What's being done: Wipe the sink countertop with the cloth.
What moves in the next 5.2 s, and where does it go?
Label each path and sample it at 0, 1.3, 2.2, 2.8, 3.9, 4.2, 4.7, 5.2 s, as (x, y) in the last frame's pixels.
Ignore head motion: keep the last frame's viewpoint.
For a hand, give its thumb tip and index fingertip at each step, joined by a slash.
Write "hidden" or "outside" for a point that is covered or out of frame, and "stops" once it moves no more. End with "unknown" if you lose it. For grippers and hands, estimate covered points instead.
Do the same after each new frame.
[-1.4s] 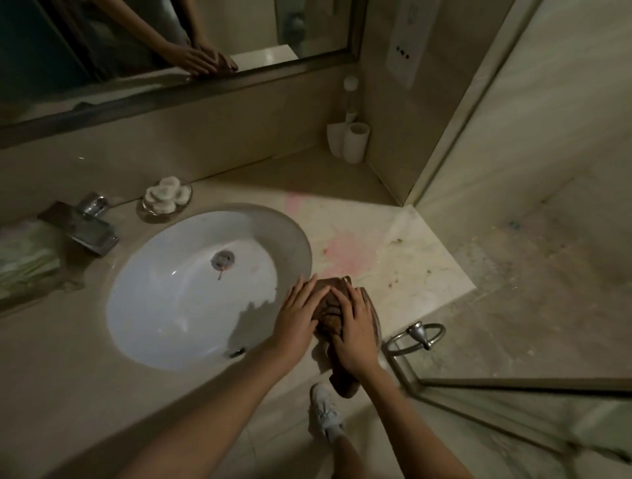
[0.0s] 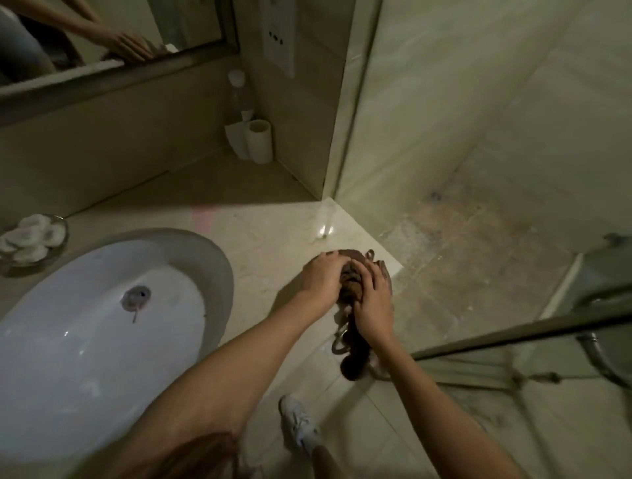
brown cloth: (353, 288) (378, 271) (223, 421) (228, 265) (261, 194) (290, 212) (216, 205) (215, 181)
left hand: (345, 274)/(354, 259) (366, 254)/(371, 242) (201, 448)/(193, 405) (192, 251)/(191, 229) (243, 181)/(245, 182) (281, 192)/(285, 190) (193, 204)/(196, 185) (179, 165)/(181, 164)
right hand: (356, 292)/(355, 260) (385, 275)/(378, 247) (231, 431)/(207, 397) (227, 268)/(210, 237) (257, 174)/(245, 164) (299, 210)/(294, 191) (212, 204)/(198, 185) (206, 168)/(192, 156)

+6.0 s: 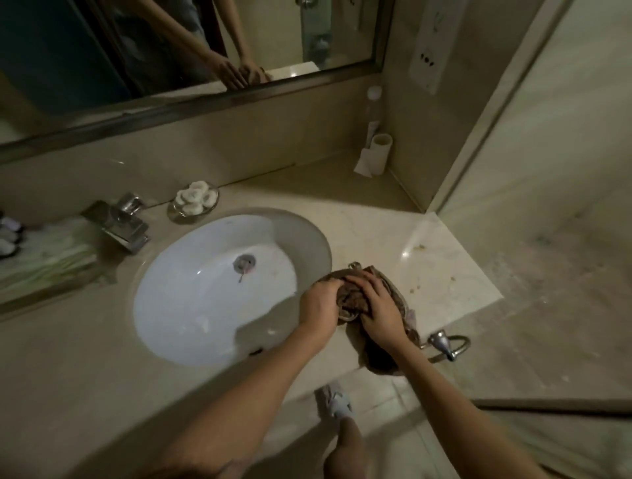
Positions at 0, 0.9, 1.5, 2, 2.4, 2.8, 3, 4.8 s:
brown cloth: (359, 306) (469, 277) (430, 239) (343, 224) (267, 196) (256, 198) (260, 192) (241, 210)
glass dish of white soaps: (196, 200) (196, 200) (196, 200) (196, 200) (196, 200) (196, 200) (195, 197) (174, 222)
left hand: (340, 293)/(346, 278) (467, 267)/(465, 254) (412, 230)/(418, 211) (323, 235)/(323, 210) (250, 207)/(242, 196) (213, 205)/(197, 219) (204, 188)/(204, 203) (192, 236)/(181, 225)
right hand: (360, 307)/(347, 277) (472, 290)/(469, 255) (430, 250)/(423, 220) (341, 227)/(331, 207) (268, 197)/(253, 188) (264, 209)/(248, 177) (246, 206)/(268, 174) (237, 225)/(231, 196)

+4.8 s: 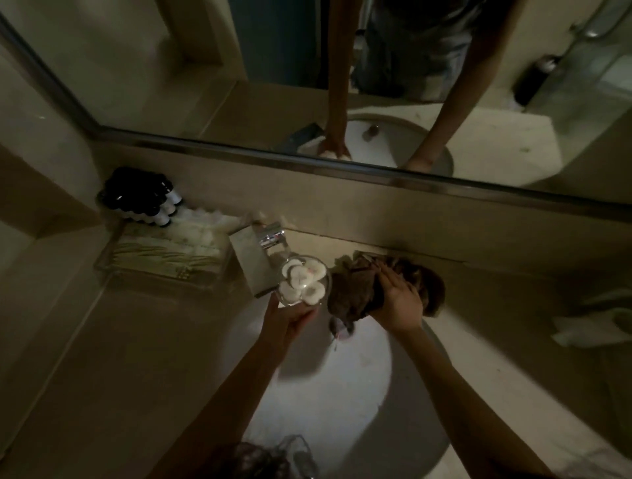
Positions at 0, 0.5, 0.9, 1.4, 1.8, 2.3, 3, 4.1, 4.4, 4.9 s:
brown cloth: (373, 289) (390, 297) (389, 296) (371, 280) (455, 332) outside outside outside hidden hidden
glass dish of white soaps: (303, 281) (303, 250) (302, 248) (302, 248) (302, 248) (302, 248) (302, 248) hidden hidden hidden
left hand: (312, 310)/(308, 287) (309, 269)/(309, 258) (303, 278)/(301, 268) (361, 322)/(346, 282) (449, 367)/(458, 317) outside/(457, 466) outside unknown
right hand: (360, 305)/(372, 267) (382, 310)/(391, 275) (384, 314)/(391, 281) (356, 281)/(350, 264) (455, 330)/(457, 314) outside/(462, 461) outside outside unknown

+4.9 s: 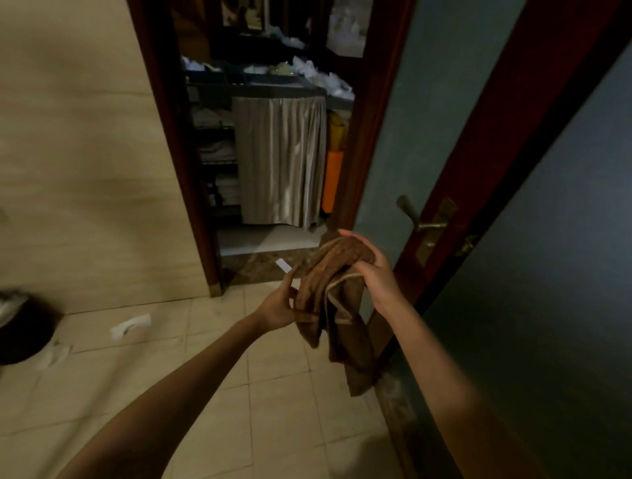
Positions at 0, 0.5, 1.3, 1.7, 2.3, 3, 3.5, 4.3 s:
brown cloth: (334, 296) (296, 244) (282, 157) (267, 129) (279, 128) (292, 80) (284, 71) (276, 44)
left hand: (317, 319)/(303, 268) (286, 214)/(289, 214) (288, 126)/(282, 118) (266, 103)/(266, 98) (259, 90)/(255, 84) (264, 67)/(261, 65) (250, 40)/(250, 44) (248, 30)/(251, 35)
right hand: (348, 261)/(341, 236) (345, 208)/(348, 196) (290, 179)/(288, 186) (266, 151)/(266, 157) (305, 112)/(307, 117) (322, 63)/(318, 61) (317, 40)/(315, 37) (314, 32)/(313, 29)

